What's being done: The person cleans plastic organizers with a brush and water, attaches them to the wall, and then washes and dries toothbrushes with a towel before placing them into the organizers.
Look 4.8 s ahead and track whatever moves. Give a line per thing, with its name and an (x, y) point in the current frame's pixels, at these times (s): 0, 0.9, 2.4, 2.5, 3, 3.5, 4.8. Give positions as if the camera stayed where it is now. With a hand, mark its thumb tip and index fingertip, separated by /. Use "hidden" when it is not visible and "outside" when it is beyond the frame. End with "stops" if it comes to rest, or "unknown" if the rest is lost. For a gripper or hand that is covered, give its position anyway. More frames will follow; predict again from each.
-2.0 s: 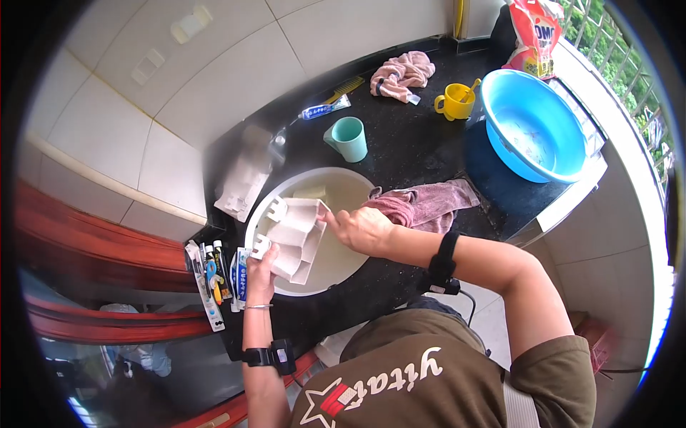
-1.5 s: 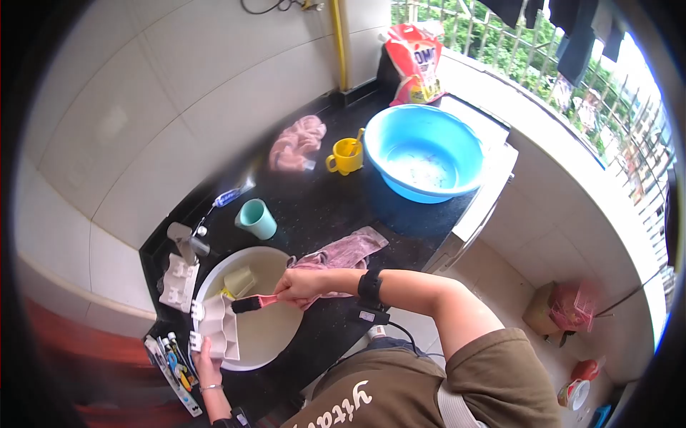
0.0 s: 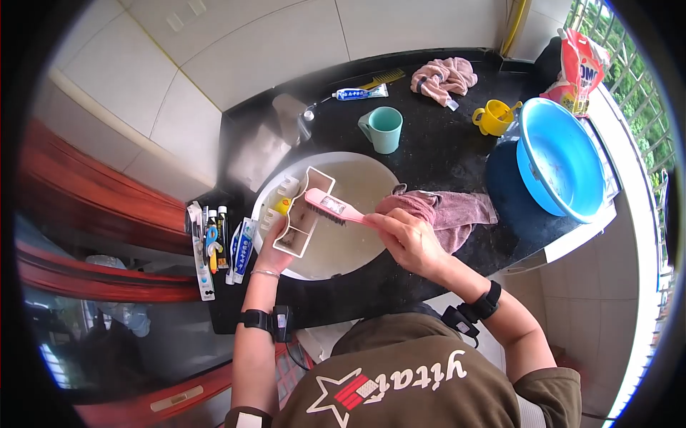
white plastic organizer: (298, 212) (309, 213) (302, 201) (292, 201) (297, 211) (297, 199) (347, 205)
pink scrub brush: (345, 211) (349, 223) (413, 219) (417, 209) (433, 204) (448, 216) (445, 207)
left hand: (282, 217)/(296, 212) (292, 218)/(292, 209) (276, 211)/(286, 205) (266, 210)/(283, 201) (273, 211)/(289, 202) (272, 206)/(292, 198) (333, 218)/(323, 199)
right hand: (384, 233)/(374, 218) (352, 234)/(354, 231) (425, 227)/(419, 216) (439, 221)/(433, 209) (443, 222)/(439, 210) (438, 236)/(451, 212) (451, 252)/(455, 222)

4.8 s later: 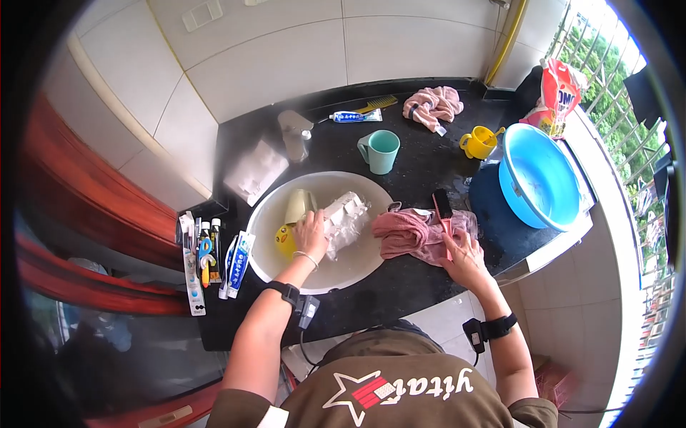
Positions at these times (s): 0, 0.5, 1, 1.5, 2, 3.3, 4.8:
white plastic organizer: (343, 221) (312, 187) (297, 191) (295, 190) (289, 205) (302, 211) (311, 196)
left hand: (329, 234)/(320, 215) (281, 201)/(281, 171) (278, 206)/(303, 210) (278, 204)/(312, 209) (270, 214)/(299, 218) (293, 229)/(307, 229) (300, 201)/(294, 200)
right hand: (445, 262)/(448, 235) (386, 244)/(368, 217) (367, 219)/(348, 196) (360, 168)/(350, 155) (331, 165)/(318, 150) (309, 97)/(305, 117) (320, 167)/(317, 164)

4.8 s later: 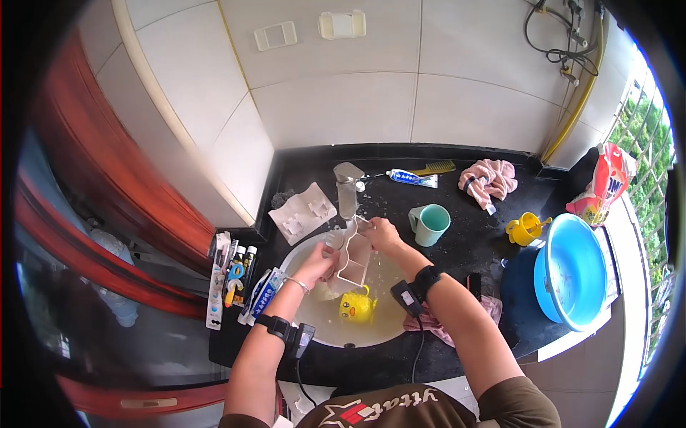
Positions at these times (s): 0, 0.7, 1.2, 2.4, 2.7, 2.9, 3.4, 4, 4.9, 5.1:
white plastic organizer: (352, 255) (365, 255) (368, 243) (308, 259) (301, 251) (310, 241) (325, 219) (338, 231) (332, 220) (325, 220)
left hand: (340, 258)/(334, 253) (353, 237)/(354, 228) (349, 249)/(344, 227) (299, 267)/(306, 262) (301, 238)/(315, 228) (309, 247)/(318, 236) (323, 234)/(309, 229) (337, 271)/(299, 227) (314, 246)/(301, 220) (316, 242)/(310, 226)
right hand: (368, 229)/(365, 224) (382, 227)/(380, 217) (390, 219)/(391, 211) (347, 229)/(346, 233) (362, 191)/(353, 172) (368, 204)/(359, 184) (349, 250)/(353, 219) (383, 229)/(385, 225) (372, 243)/(369, 206) (362, 260)/(343, 204)

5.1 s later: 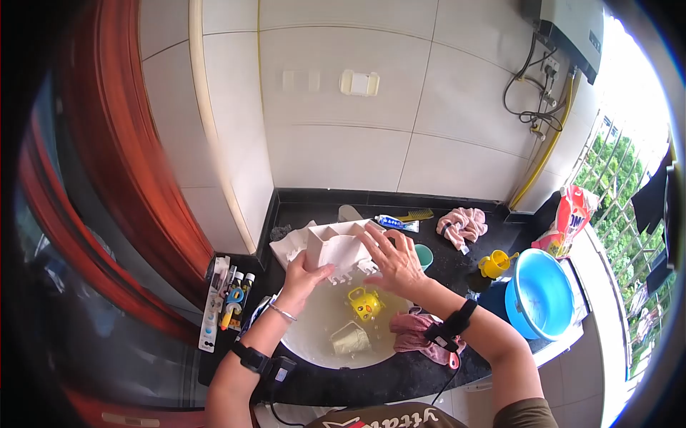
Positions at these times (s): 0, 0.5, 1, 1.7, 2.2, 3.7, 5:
white plastic organizer: (341, 248) (337, 240) (361, 56) (355, 56) (352, 71) (360, 91) (360, 91)
white plastic organizer: (292, 244) (292, 244) (292, 244) (292, 244) (292, 244) (340, 276) (352, 276)
left hand: (332, 266)/(324, 254) (325, 257)/(321, 244) (292, 263)/(283, 234) (290, 267)/(284, 241) (294, 268)/(288, 244) (325, 294)/(320, 279) (348, 262)/(335, 247)
right hand: (370, 282)/(362, 234) (362, 264)/(343, 214) (378, 74)/(371, 36) (377, 71)/(357, 38) (367, 85)/(353, 45) (357, 204)/(353, 210) (362, 277)/(362, 270)

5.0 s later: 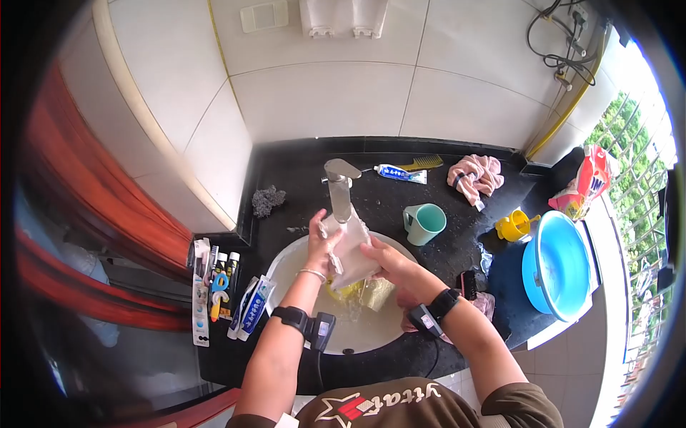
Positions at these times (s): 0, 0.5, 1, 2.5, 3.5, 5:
white plastic organizer: (349, 248) (362, 243) (364, 242) (360, 263) (278, 215) (287, 196)
left hand: (343, 232)/(326, 212) (344, 239)/(340, 232) (324, 217)/(345, 223) (324, 262)/(331, 242) (273, 231)/(234, 217) (283, 245)/(229, 202)
right hand: (361, 251)/(361, 239) (374, 256)/(389, 228) (377, 251)/(388, 231) (366, 257)/(375, 249) (302, 221)/(308, 191) (296, 188)/(310, 189)

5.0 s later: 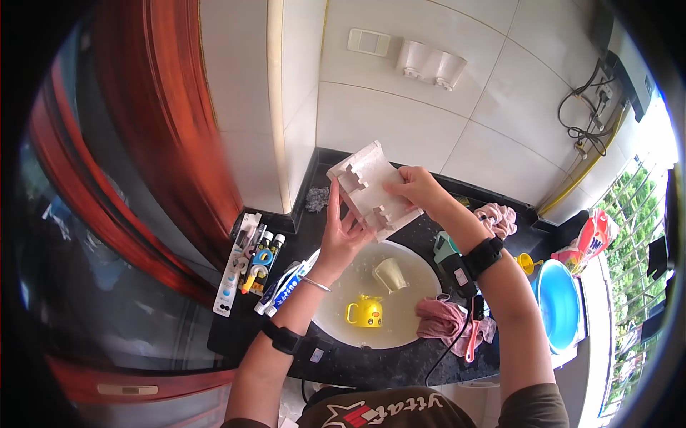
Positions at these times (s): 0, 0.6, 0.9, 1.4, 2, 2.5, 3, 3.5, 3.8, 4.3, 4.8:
white plastic organizer: (374, 190) (371, 58) (364, 9) (368, 18) (363, 49) (366, 57) stops
left hand: (371, 223)/(333, 179) (344, 242)/(322, 204) (316, 256)/(300, 218) (318, 253)/(304, 219) (316, 253)/(304, 221) (321, 276)/(320, 273) (350, 306)/(352, 295) (275, 265)/(246, 235) (270, 252)/(257, 234) (265, 257)/(260, 244) (261, 257)/(258, 250)
right hand: (384, 186)/(391, 191) (385, 54)/(385, 50) (372, 4)/(376, 0) (377, 7)/(378, 2) (368, 47)/(371, 37) (363, 176)/(363, 176) (421, 317)/(419, 307) (437, 353)/(439, 340) (444, 361)/(444, 349) (415, 338)/(412, 327) (414, 341)/(410, 331)

